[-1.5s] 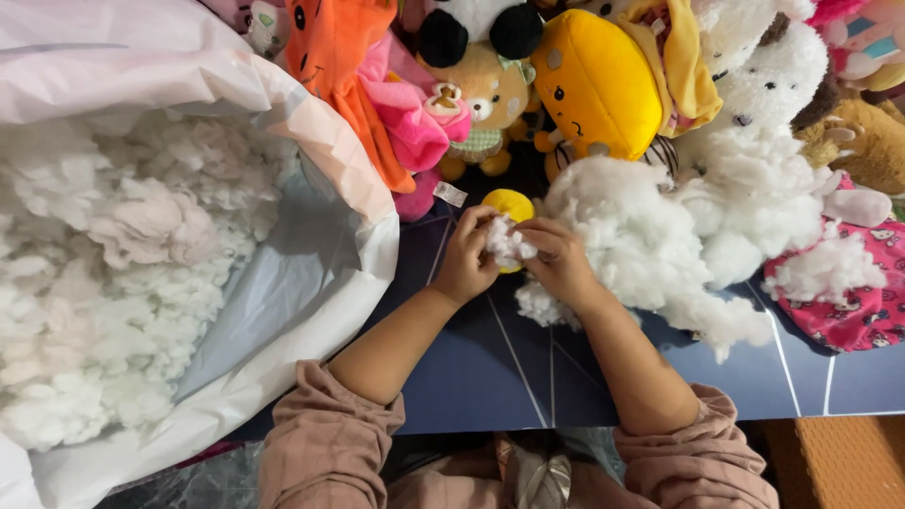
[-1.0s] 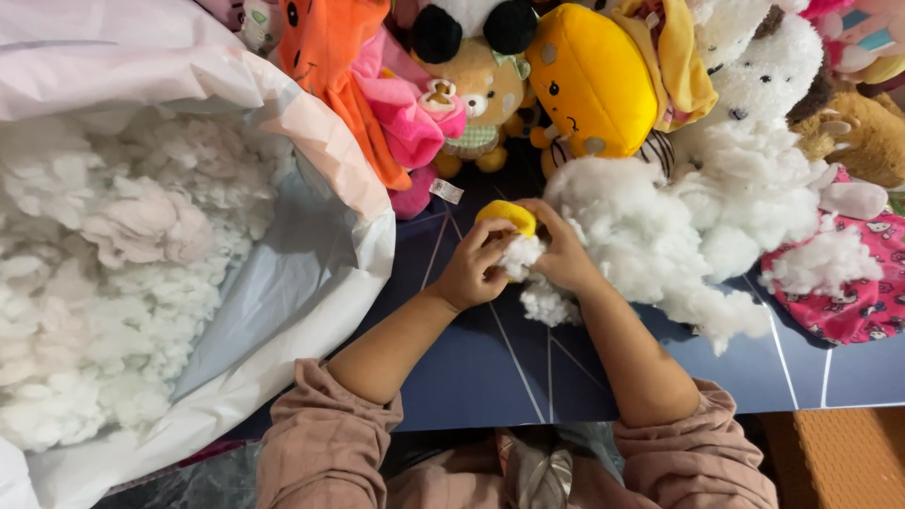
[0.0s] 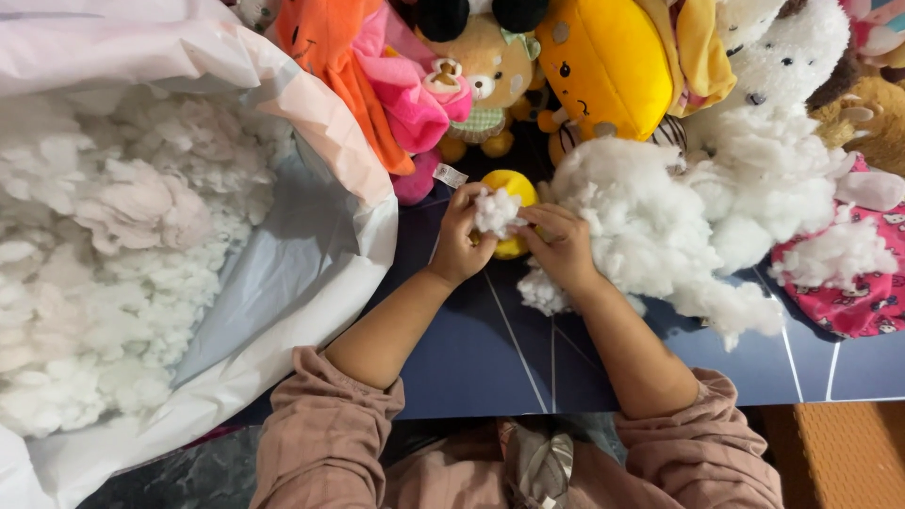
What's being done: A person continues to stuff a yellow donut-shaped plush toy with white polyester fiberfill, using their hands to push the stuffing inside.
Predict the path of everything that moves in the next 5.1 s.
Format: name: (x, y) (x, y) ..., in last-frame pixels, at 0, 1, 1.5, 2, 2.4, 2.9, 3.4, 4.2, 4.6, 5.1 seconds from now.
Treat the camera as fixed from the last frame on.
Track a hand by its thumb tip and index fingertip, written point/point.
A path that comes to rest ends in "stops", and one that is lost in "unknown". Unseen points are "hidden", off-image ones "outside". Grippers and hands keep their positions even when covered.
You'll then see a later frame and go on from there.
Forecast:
white fiberfill wad: (496, 212) (498, 215) (490, 207) (493, 212) (503, 225) (507, 223) (516, 239) (494, 214) stops
left hand: (490, 223)/(500, 207) (496, 236)/(505, 213) (486, 222)/(490, 207) (491, 220)/(492, 210) (513, 237)/(510, 211) (495, 234)/(509, 202) (499, 249)/(525, 221) (474, 223)/(484, 188) (490, 227)/(498, 193) (488, 231)/(500, 203)
right hand: (515, 226)/(515, 213) (510, 231)/(510, 234) (494, 257)/(503, 246) (505, 235)/(506, 230) (486, 261)/(500, 205) (507, 233)/(509, 219) (504, 234)/(534, 177) (523, 216)/(529, 191) (514, 218)/(516, 213) (501, 254)/(502, 244)

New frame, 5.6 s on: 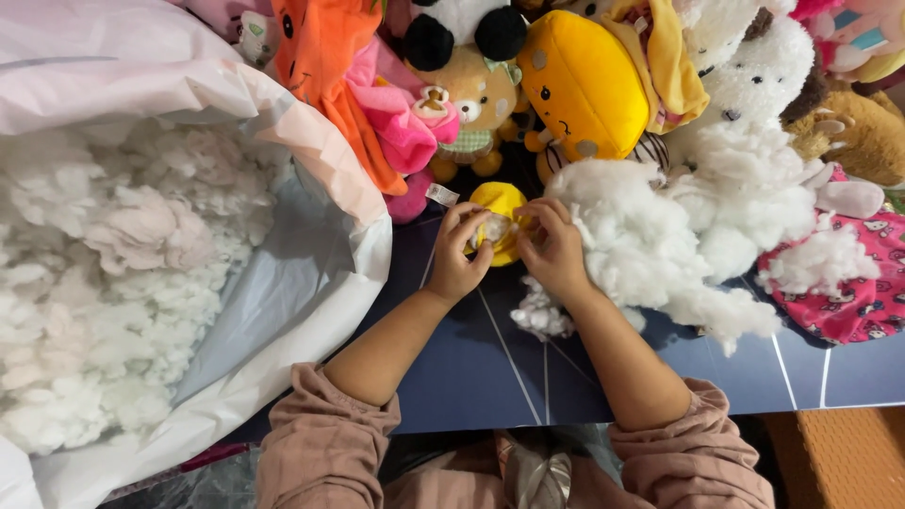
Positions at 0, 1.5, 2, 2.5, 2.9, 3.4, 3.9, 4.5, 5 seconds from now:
small yellow donut plush: (496, 219) (505, 214) (511, 228) (508, 233) (500, 231) (502, 231) (496, 226) (490, 226) (496, 239)
left hand: (486, 239)/(492, 211) (500, 251)/(506, 221) (510, 268)/(533, 258) (507, 249)/(479, 185) (502, 241)/(484, 190) (498, 243)/(471, 202) (485, 236)/(462, 179) (493, 233)/(478, 203) (505, 243)/(490, 234)
right hand: (523, 232)/(517, 213) (501, 234)/(502, 229) (503, 240)/(550, 176) (504, 240)/(527, 195) (497, 258)/(510, 189) (505, 240)/(542, 201) (530, 224)/(538, 204) (514, 231)/(525, 212) (510, 236)/(518, 221)

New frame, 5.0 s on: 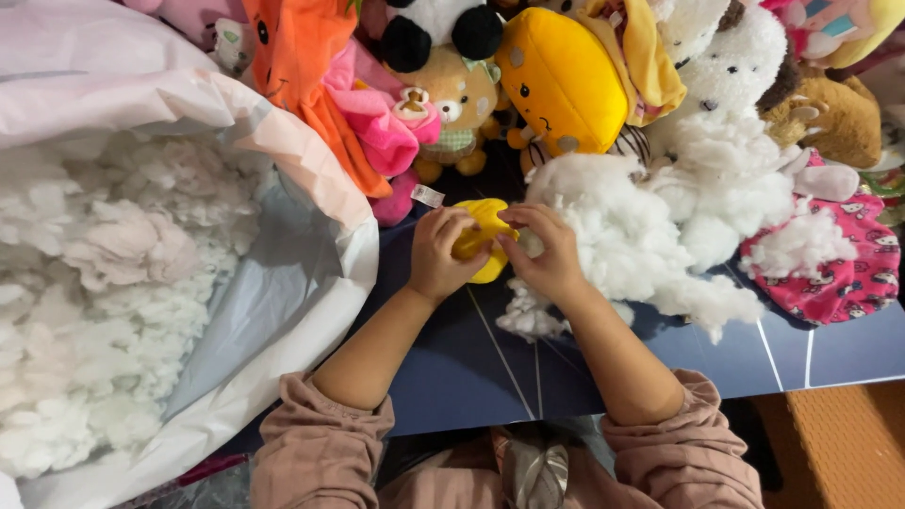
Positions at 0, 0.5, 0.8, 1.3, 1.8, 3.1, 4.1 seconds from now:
fluffy white fiberfill clump: (800, 243) (800, 243) (792, 238) (874, 218) (531, 182) (468, 222) (492, 234)
left hand: (491, 240)/(476, 232) (476, 232)/(477, 237) (468, 227)/(482, 228) (460, 226)/(489, 217) (470, 223)/(481, 200) (474, 229)/(468, 205) (479, 243)/(490, 225)
right hand: (496, 233)/(503, 217) (784, 235)/(860, 183) (766, 258)/(801, 214) (847, 218)/(885, 208) (522, 208)/(546, 176) (478, 236)/(475, 226) (478, 241)/(487, 216)

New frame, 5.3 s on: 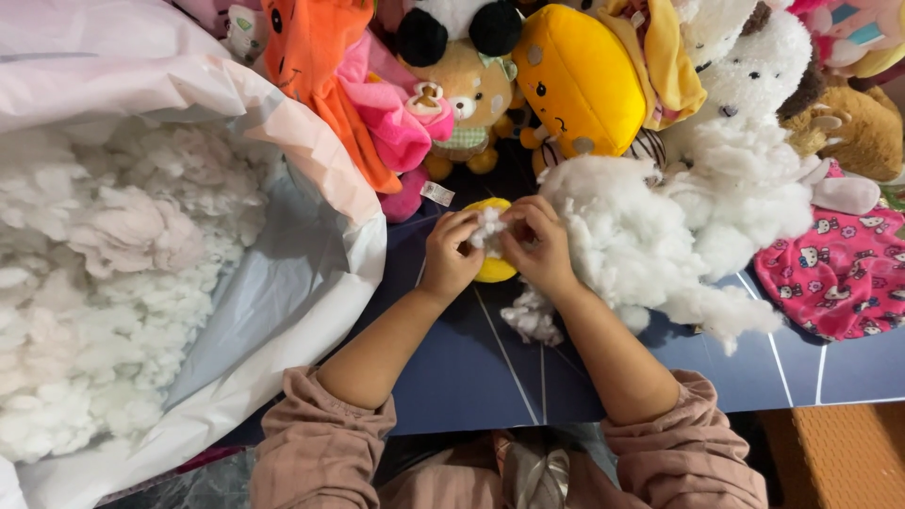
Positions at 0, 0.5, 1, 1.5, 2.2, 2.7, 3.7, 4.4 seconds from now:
left hand: (477, 238)/(485, 224) (474, 231)/(481, 221) (487, 236)/(495, 223) (488, 241)/(499, 206) (485, 243)/(501, 205) (479, 227)/(489, 204) (485, 232)/(496, 212) (503, 252)/(523, 257)
right hand: (501, 230)/(503, 219) (496, 235)/(484, 221) (499, 224)/(495, 214) (480, 243)/(494, 228) (493, 231)/(493, 235) (519, 226)/(511, 222) (497, 230)/(502, 220) (490, 243)/(495, 214)

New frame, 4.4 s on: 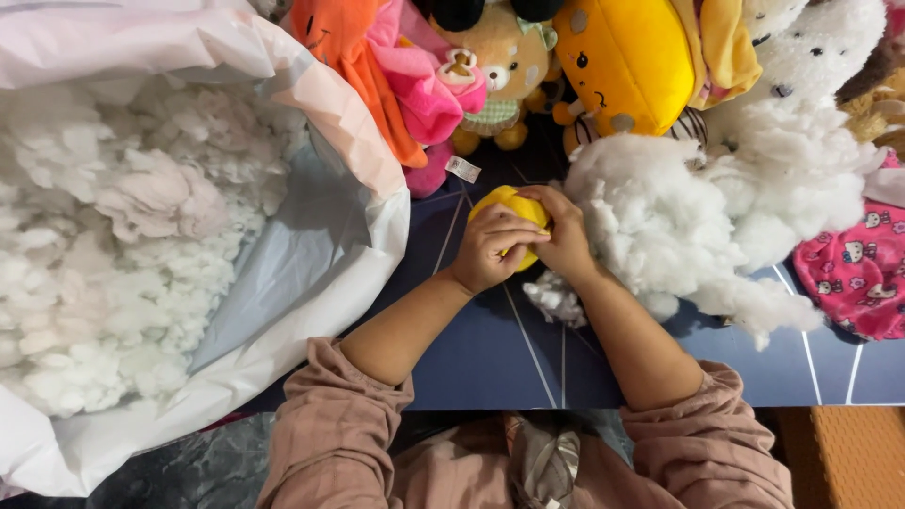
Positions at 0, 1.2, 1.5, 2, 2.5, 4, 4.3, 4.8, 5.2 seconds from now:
small yellow donut plush: (512, 221) (515, 201) (516, 202) (528, 194) (510, 195) (494, 205) (480, 200) stops
small lumpy fiberfill tuft: (553, 298) (553, 298) (553, 298) (553, 298) (553, 298) (555, 330) (541, 312) (507, 258) (494, 263)
left hand: (527, 232)/(549, 238) (511, 220)/(494, 179) (510, 209)/(497, 199) (538, 225)/(516, 230) (502, 199)/(473, 149) (500, 191)/(462, 145) (498, 216)/(514, 183) (479, 207)/(467, 180) (480, 204)/(476, 186)
right hand: (513, 222)/(520, 191) (531, 206)/(541, 175) (523, 211)/(540, 170) (531, 201)/(550, 179) (537, 201)/(543, 166) (544, 341)/(522, 273) (535, 286)/(525, 275) (499, 288)/(502, 225) (500, 260)/(489, 249)

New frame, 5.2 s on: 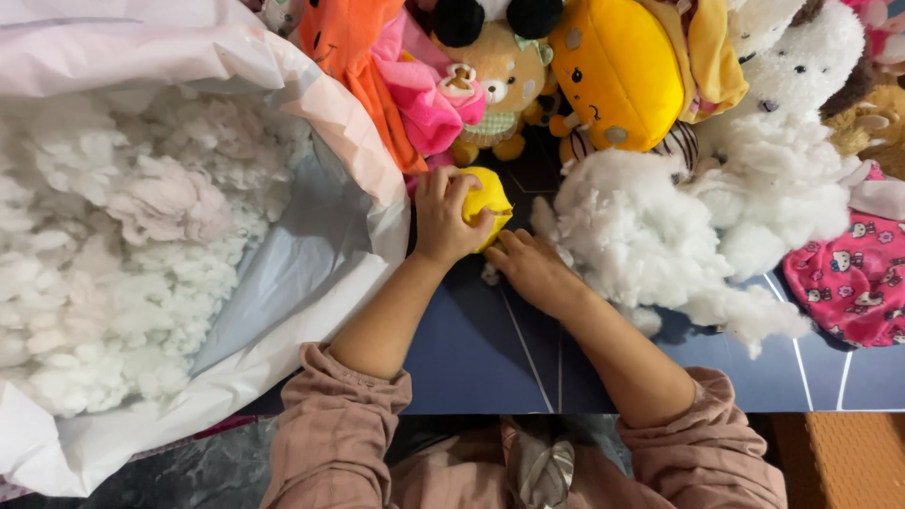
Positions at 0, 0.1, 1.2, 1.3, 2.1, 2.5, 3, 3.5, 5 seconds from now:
small yellow donut plush: (481, 205) (482, 209) (497, 246) (501, 241) (507, 230) (500, 225) (508, 225) (515, 236) (509, 218)
small lumpy fiberfill tuft: (493, 270) (500, 271) (490, 223) (488, 224) (524, 216) (506, 226) (526, 235) hidden hidden
left hand: (480, 213)/(476, 195) (477, 213)/(480, 197) (499, 204)/(502, 205) (497, 198)/(496, 199) (510, 206)/(510, 206) (496, 202)/(498, 207) (522, 223)/(521, 227) (550, 260)/(549, 260) (514, 219)/(520, 204)
right hand: (499, 268)/(489, 257) (506, 267)/(493, 255) (504, 235)/(499, 229) (495, 232)/(492, 225) (529, 216)/(527, 206) (506, 244)/(508, 223) (523, 227)/(542, 220) (511, 236)/(526, 195) (509, 254)/(522, 238)

